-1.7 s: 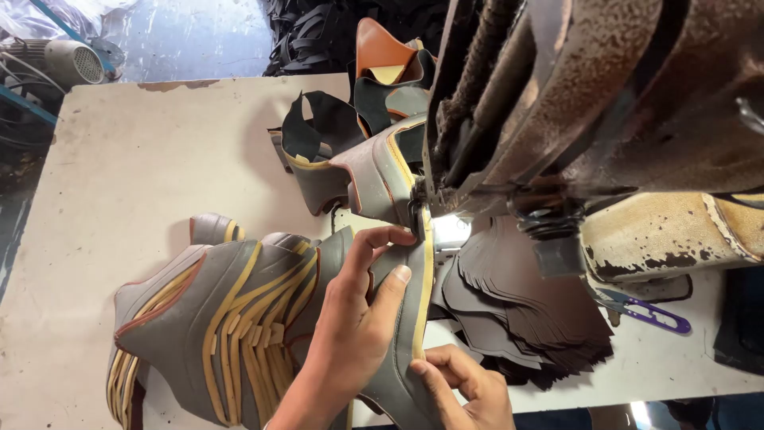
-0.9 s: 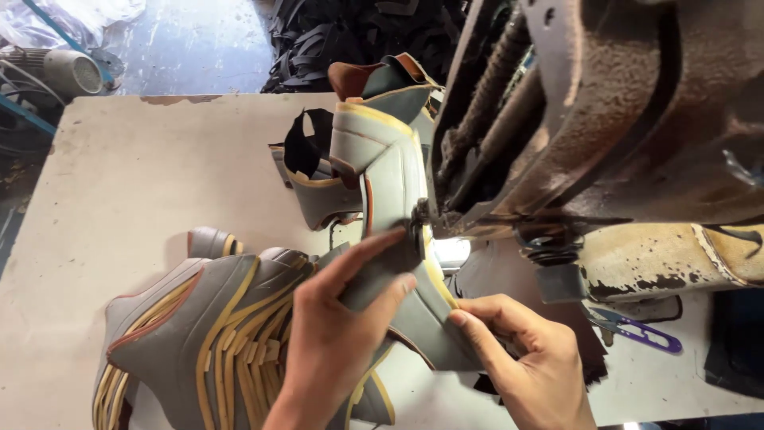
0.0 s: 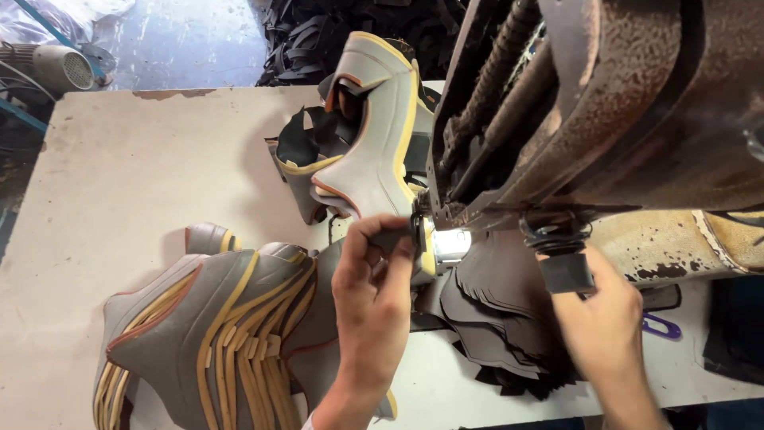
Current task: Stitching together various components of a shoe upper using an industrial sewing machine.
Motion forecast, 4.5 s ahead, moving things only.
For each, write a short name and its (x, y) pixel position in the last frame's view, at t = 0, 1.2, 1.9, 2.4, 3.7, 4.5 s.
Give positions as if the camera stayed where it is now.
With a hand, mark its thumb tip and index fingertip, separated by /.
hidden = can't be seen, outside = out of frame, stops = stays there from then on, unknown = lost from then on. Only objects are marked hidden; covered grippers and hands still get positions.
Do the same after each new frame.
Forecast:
grey shoe upper with yellow trim: (376, 161) (305, 117) stops
grey shoe upper with yellow trim: hidden (397, 363) (403, 328) (408, 277) (365, 168) (373, 97)
left hand: (411, 251)/(411, 227) (382, 329)/(405, 297) (409, 273)/(405, 242) (418, 309)/(409, 246) (406, 241)/(387, 202) (396, 358)/(362, 300)
right hand: (549, 269)/(556, 264) (439, 407)/(436, 411) (431, 386)/(421, 382) (460, 309)/(448, 311) (556, 280)/(568, 265) (412, 361)/(399, 364)

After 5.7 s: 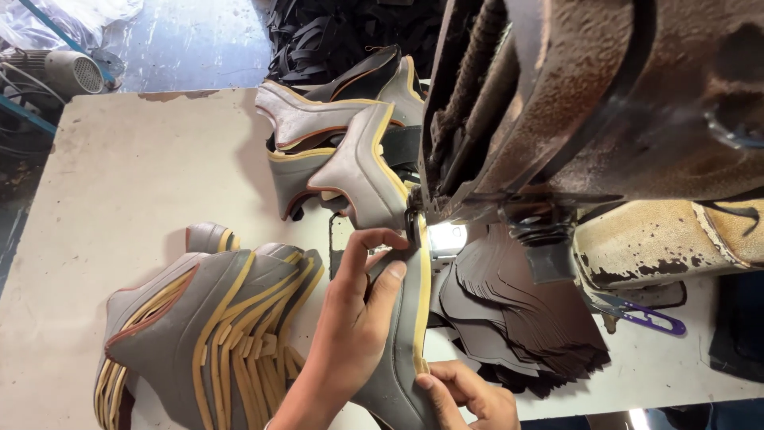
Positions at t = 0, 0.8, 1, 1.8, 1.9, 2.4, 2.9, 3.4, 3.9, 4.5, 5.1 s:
grey shoe upper with yellow trim: (396, 328) (396, 228) (393, 211) (374, 194) stops
grey shoe upper with yellow trim: hidden hidden hidden hidden hidden hidden (386, 353) (420, 377) (405, 381) (409, 314) (398, 264)
grey shoe upper with yellow trim: hidden hidden hidden hidden hidden (271, 329) (360, 326) (248, 307) stops
dark brown lining piece: hidden hidden hidden hidden (595, 243) (460, 322) (431, 345) hidden hidden hidden hidden
left hand: (396, 275)/(400, 244) (398, 251)/(386, 212) (407, 272)/(402, 231) (406, 254)/(387, 209) (324, 277)/(327, 228) (253, 331)/(244, 286) (360, 336)/(342, 340) (384, 379)/(372, 304) (401, 337)/(418, 297) (409, 272)/(412, 240) (407, 286)/(406, 236)
right hand: (422, 385)/(421, 381) (452, 312)/(447, 301) (437, 315)/(427, 312) (571, 276)/(577, 268) (587, 266)/(595, 259) (492, 348)/(488, 333) (406, 390)/(392, 384) (465, 388)/(445, 376) (440, 424)/(426, 408) (427, 378)/(425, 379) (453, 308)/(444, 305)

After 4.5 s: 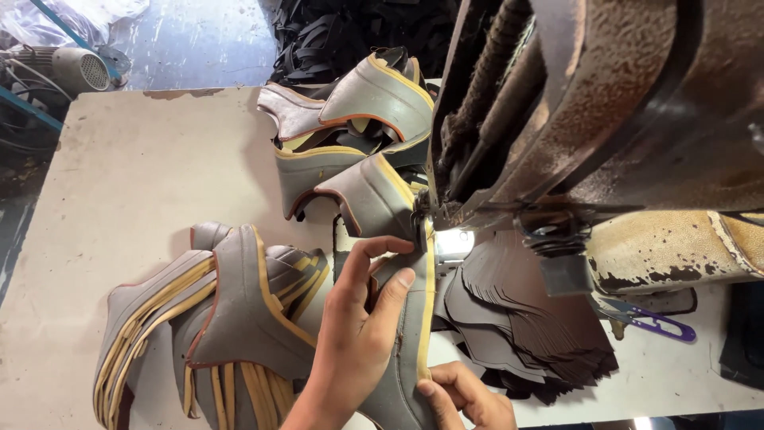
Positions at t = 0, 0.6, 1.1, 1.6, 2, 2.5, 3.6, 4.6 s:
grey shoe upper with yellow trim: (403, 334) (389, 288) (386, 250) (367, 204) (379, 203) (385, 172) stops
grey shoe upper with yellow trim: (242, 313) (242, 313) (242, 313) (242, 313) (242, 313) (242, 313) (376, 337) (397, 324)
left hand: (405, 284)/(409, 251) (403, 299)/(402, 247) (408, 314)/(399, 260) (404, 248)/(398, 226) (374, 215)/(366, 198) (370, 249)/(371, 214) (379, 373)/(382, 364) (394, 260)/(397, 247)
right hand: (424, 391)/(422, 391) (451, 322)/(442, 318) (435, 332)/(429, 337) (430, 287)/(420, 285) (550, 297)/(583, 264) (593, 264)/(599, 254) (420, 384)/(401, 377) (425, 376)/(415, 370)

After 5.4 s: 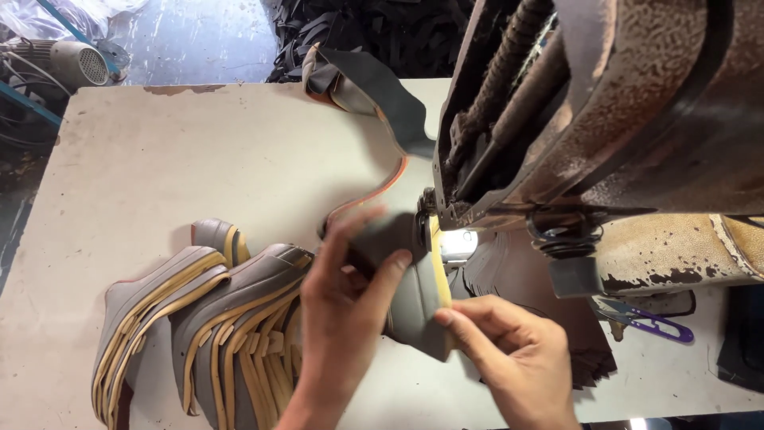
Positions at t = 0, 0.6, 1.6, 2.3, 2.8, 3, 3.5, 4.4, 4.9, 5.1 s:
grey shoe upper with yellow trim: (400, 245) (388, 192) (393, 198) stops
grey shoe upper with yellow trim: hidden hidden hidden hidden (299, 311) (181, 362) (384, 416) (407, 337) (413, 267) (407, 243)
bunch of grey shoe uppers: (146, 311) (146, 311) (187, 311) (353, 324) (350, 294) (350, 294) hidden hidden hidden hidden
dark brown lining piece: hidden hidden (548, 304) (371, 361) (360, 345) (353, 346) hidden hidden hidden hidden
left hand: (404, 266)/(387, 214) (416, 253)/(406, 239) (203, 349)/(162, 297) (294, 365)/(308, 354) (313, 349)/(287, 338) (203, 422)/(196, 360) (349, 351)/(397, 324) (412, 255)/(410, 238) (418, 286)/(420, 233) (416, 256)/(374, 189)
right hand: (448, 325)/(440, 315) (469, 308)/(459, 279) (600, 333)/(623, 321) (401, 389)/(407, 397) (389, 345)/(395, 362) (382, 348)/(381, 355) (423, 421)/(420, 429) (434, 370)/(426, 364) (467, 322)/(459, 306) (454, 320)/(444, 308)

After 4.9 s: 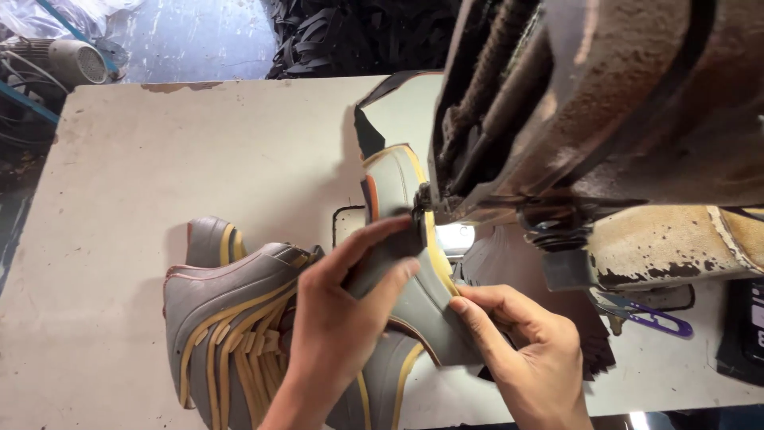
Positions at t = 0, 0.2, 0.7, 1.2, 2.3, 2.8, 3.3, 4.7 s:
grey shoe upper with yellow trim: (403, 257) (397, 232) (393, 196) (384, 210) stops
grey shoe upper with yellow trim: hidden hidden hidden hidden (374, 371) (403, 345) (400, 327) (370, 201)
left hand: (409, 276)/(411, 223) (407, 246)/(364, 179) (406, 266)/(402, 235) (369, 249)/(342, 201) (318, 301)/(327, 244) (396, 313)/(415, 262) (390, 269)/(400, 237) (406, 284)/(403, 252)
right hand: (460, 312)/(452, 296) (447, 311)/(437, 298) (442, 306)/(424, 293) (576, 266)/(583, 247) (428, 428)/(421, 416) (438, 409)/(423, 379) (426, 379)/(421, 375) (427, 314)/(413, 308)

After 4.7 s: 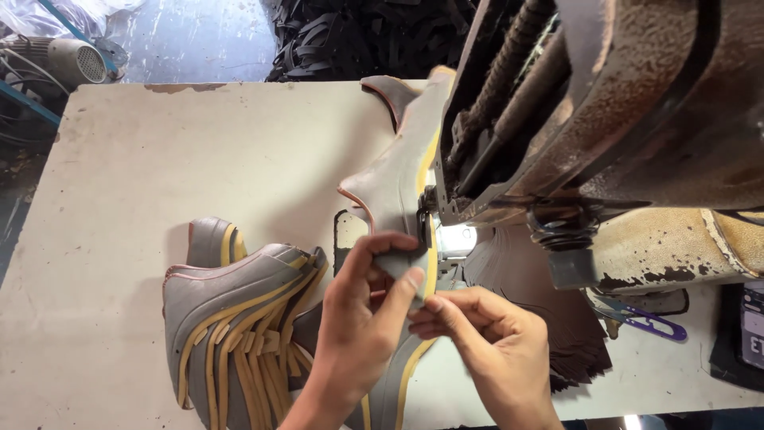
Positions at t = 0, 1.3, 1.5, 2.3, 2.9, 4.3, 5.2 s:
grey shoe upper with yellow trim: (394, 197) (390, 213) stops
grey shoe upper with yellow trim: hidden (363, 311) (347, 329) (410, 368) (403, 338) (391, 247) (383, 223)
grey shoe upper with yellow trim: (400, 370) (400, 370) (400, 370) (400, 370) (400, 370) (400, 370) (382, 354)
left hand: (419, 281)/(416, 249) (353, 333)/(333, 299) (349, 345)/(348, 309) (396, 330)/(422, 292) (402, 277)/(410, 241) (404, 280)/(404, 252) (375, 372)/(356, 359)
right hand: (438, 310)/(424, 304) (533, 309)/(521, 296) (531, 323)/(518, 316) (454, 409)/(440, 394) (422, 377)/(420, 382) (431, 315)/(413, 309) (558, 302)/(560, 282)

